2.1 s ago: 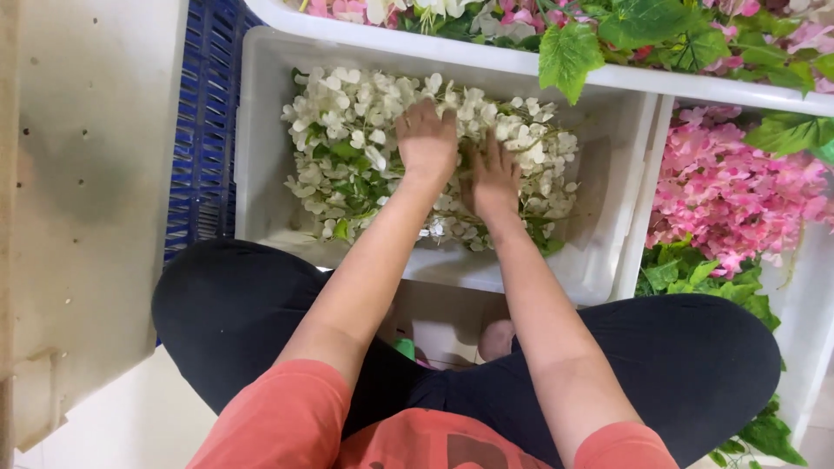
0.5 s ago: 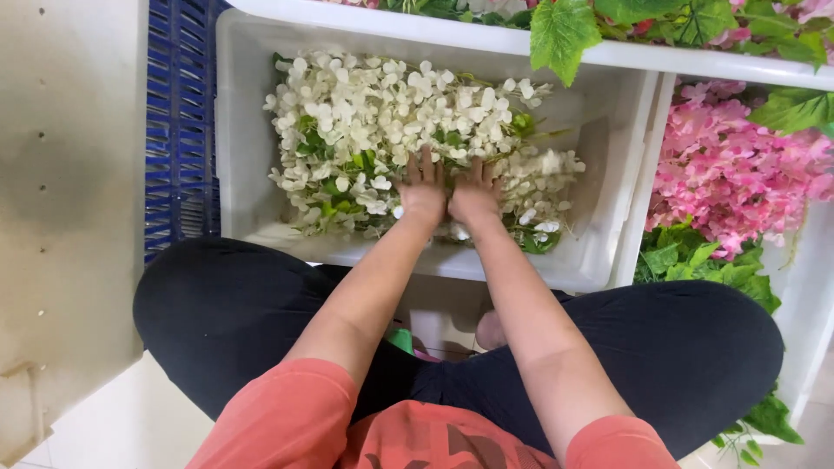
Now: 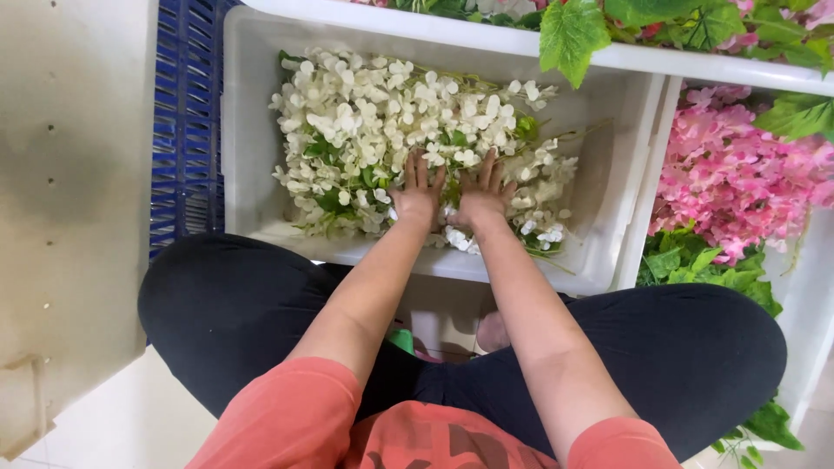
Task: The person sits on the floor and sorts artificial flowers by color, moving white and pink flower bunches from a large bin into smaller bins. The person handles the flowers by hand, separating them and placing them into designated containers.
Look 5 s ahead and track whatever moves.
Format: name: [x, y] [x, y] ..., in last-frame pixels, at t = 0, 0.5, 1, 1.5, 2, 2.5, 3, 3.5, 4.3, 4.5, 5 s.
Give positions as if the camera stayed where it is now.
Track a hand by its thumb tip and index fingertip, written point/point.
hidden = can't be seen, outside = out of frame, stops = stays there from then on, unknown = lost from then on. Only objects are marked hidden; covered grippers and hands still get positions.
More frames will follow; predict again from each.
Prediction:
green ivy leaf sprig: [610, 21] [610, 21] [610, 21] [610, 21] outside outside outside outside [674, 199] outside outside
left hand: [424, 208]/[442, 165] [451, 207]/[442, 162] [479, 191]/[487, 158] [551, 87]/outside [551, 86]/outside [568, 10]/outside outside [534, 32]/[571, 35] [604, 158]/[606, 181] [604, 198]/[632, 167] [565, 130]/[581, 92]
right hand: [447, 217]/[467, 171] [456, 201]/[473, 160] [503, 188]/[513, 157] [597, 93]/[617, 21] [541, 102]/[562, 43] [626, 90]/[674, 8] [814, 208]/[820, 174] [639, 160]/[706, 70] [690, 124]/[694, 130] [699, 128]/[703, 134] [769, 106]/[787, 83]

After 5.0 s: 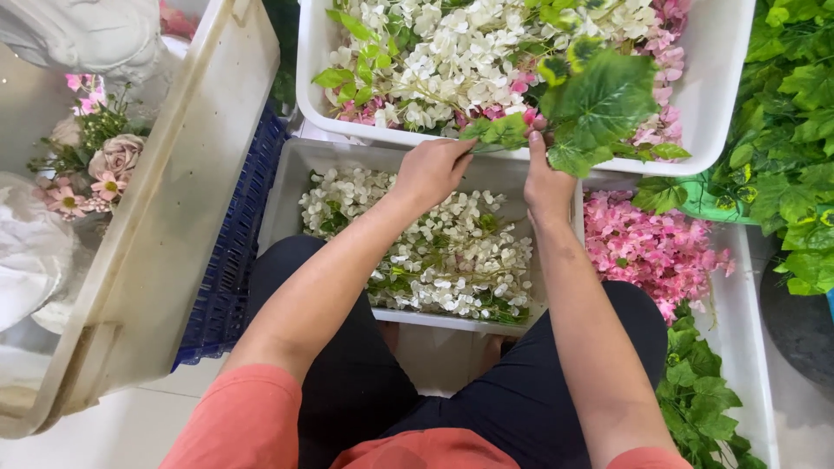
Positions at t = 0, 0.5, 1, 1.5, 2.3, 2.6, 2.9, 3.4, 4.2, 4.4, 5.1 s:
green ivy leaf sprig: [567, 115] [562, 112] [562, 115] [551, 103] [554, 107] [557, 122] [559, 121] [547, 116] [670, 134] [777, 190] [764, 379]
left hand: [468, 157]/[474, 146] [462, 139]/[473, 124] [478, 157]/[479, 143] [471, 129]/[469, 118] [476, 153]/[473, 140] [482, 167]/[489, 158] [476, 167]/[485, 160] [476, 157]/[481, 151] [573, 171]/[580, 160] [681, 210]/[687, 200] [711, 364]/[709, 358]
right hand: [534, 140]/[536, 131] [532, 137]/[524, 137] [531, 138]/[529, 137] [531, 139]/[527, 140] [526, 143]/[524, 142] [531, 153]/[528, 145] [528, 157]/[528, 146] [546, 132]/[554, 141] [619, 159]/[651, 144] [718, 200]/[780, 196] [718, 360]/[772, 398]

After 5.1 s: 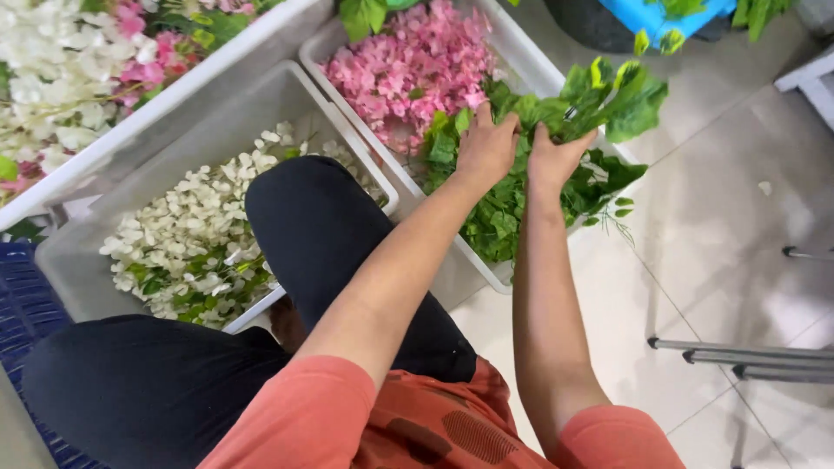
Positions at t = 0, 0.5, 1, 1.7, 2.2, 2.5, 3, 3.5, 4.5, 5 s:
green ivy leaf sprig: [573, 107] [534, 139] [539, 159] stops
white wisteria spray with light green leaves: [46, 98] [46, 98] [46, 98] [46, 98] [46, 98] [46, 98] [46, 98] [27, 73] [16, 60] [93, 42]
left hand: [515, 136]/[511, 132] [481, 181]/[492, 167] [470, 205]/[475, 191] [465, 106]/[460, 59] [175, 33]/outside [42, 106]/outside [53, 125]/[31, 103] [36, 111]/[39, 96] [32, 140]/[25, 118] [102, 170]/[112, 142]
right hand: [537, 119]/[596, 116] [534, 157]/[581, 144] [492, 185]/[517, 167] [473, 106]/[507, 79] [174, 33]/outside [51, 110]/[5, 53] [75, 128]/[70, 98] [56, 125]/[33, 90] [47, 125]/[50, 123] [94, 86]/[100, 70]

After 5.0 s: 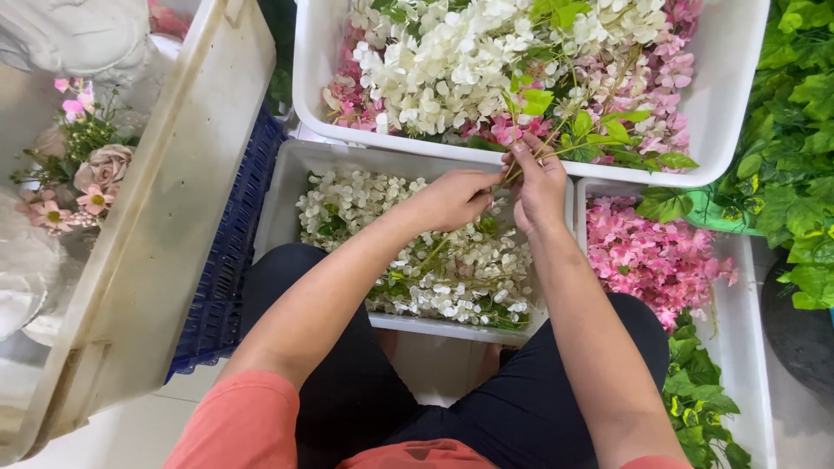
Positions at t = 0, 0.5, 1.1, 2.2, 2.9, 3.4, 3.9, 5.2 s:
white wisteria spray with light green leaves: [480, 89] [423, 78] [450, 110] [436, 146] [480, 168] [491, 153] [457, 148] [485, 205]
left hand: [488, 197]/[504, 185] [447, 129]/[424, 125] [470, 183]/[472, 176] [458, 137]/[457, 158] [438, 147]/[433, 160] [452, 199]/[438, 229] [428, 188]/[421, 188] [464, 238]/[470, 232]
right hand: [520, 146]/[527, 139] [449, 199]/[453, 186] [493, 155]/[481, 165] [430, 247]/[434, 252] [501, 162]/[495, 142] [515, 154]/[499, 142] [479, 173]/[470, 194] [501, 155]/[501, 180]

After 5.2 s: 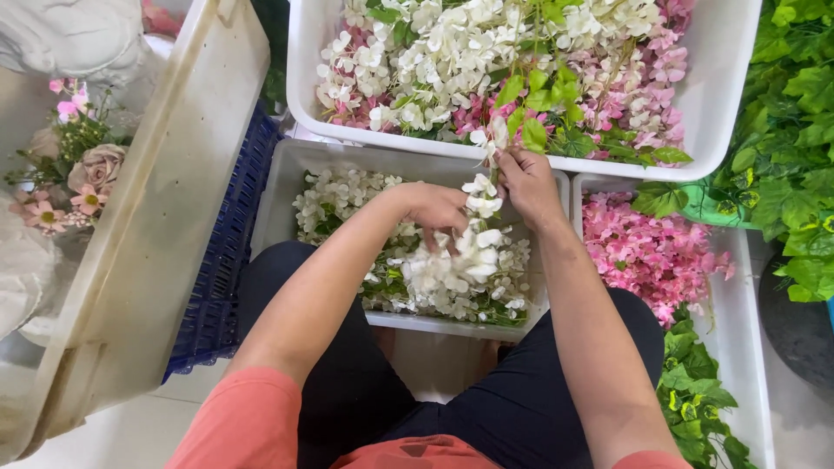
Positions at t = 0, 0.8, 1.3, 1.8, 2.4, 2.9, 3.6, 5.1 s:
white wisteria spray with light green leaves: [482, 202] [463, 164] [465, 152] [458, 152] [464, 192] [478, 173] [446, 178] [443, 122]
left hand: [461, 235]/[467, 229] [439, 122]/[434, 123] [407, 101]/[412, 88] [452, 132]/[466, 113] [449, 162]/[445, 165] [427, 137]/[423, 137] [473, 132]/[468, 113] [416, 139]/[415, 114]
right hand: [498, 151]/[498, 176] [521, 137]/[503, 146] [533, 137]/[528, 145] [477, 159]/[462, 166] [520, 147]/[495, 148] [545, 143]/[530, 157] [492, 156]/[488, 156] [571, 133]/[564, 131]

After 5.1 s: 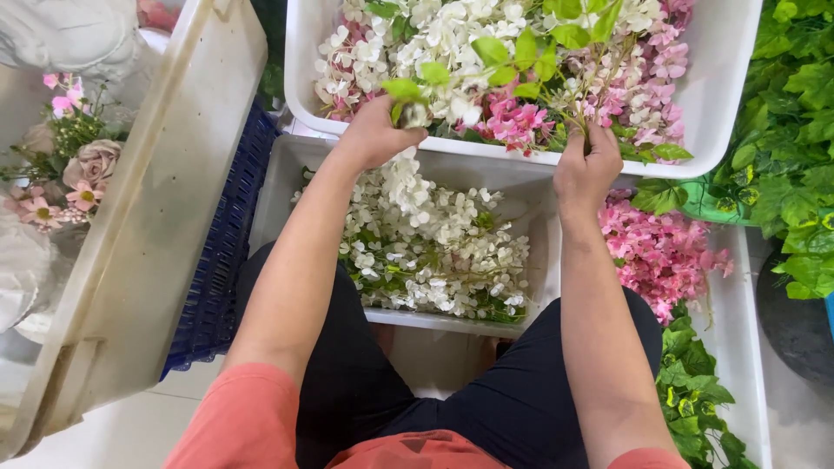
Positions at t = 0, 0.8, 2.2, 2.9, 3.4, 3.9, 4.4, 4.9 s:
white wisteria spray with light green leaves: [443, 117] [420, 99] [408, 102] [411, 148] [381, 197] [379, 202] [380, 194] [380, 194]
left hand: [415, 134]/[414, 109] [346, 72]/[369, 50] [315, 78]/[328, 54] [460, 192]/[474, 119] [434, 196]/[434, 193] [417, 196]/[417, 187] [415, 229]/[403, 190] [405, 247]/[405, 234]
right hand: [573, 129]/[565, 127] [458, 181]/[475, 152] [495, 173]/[502, 152] [509, 192]/[507, 185] [474, 217]/[477, 218] [457, 222]/[462, 208] [441, 243]/[445, 210] [444, 277]/[452, 268]

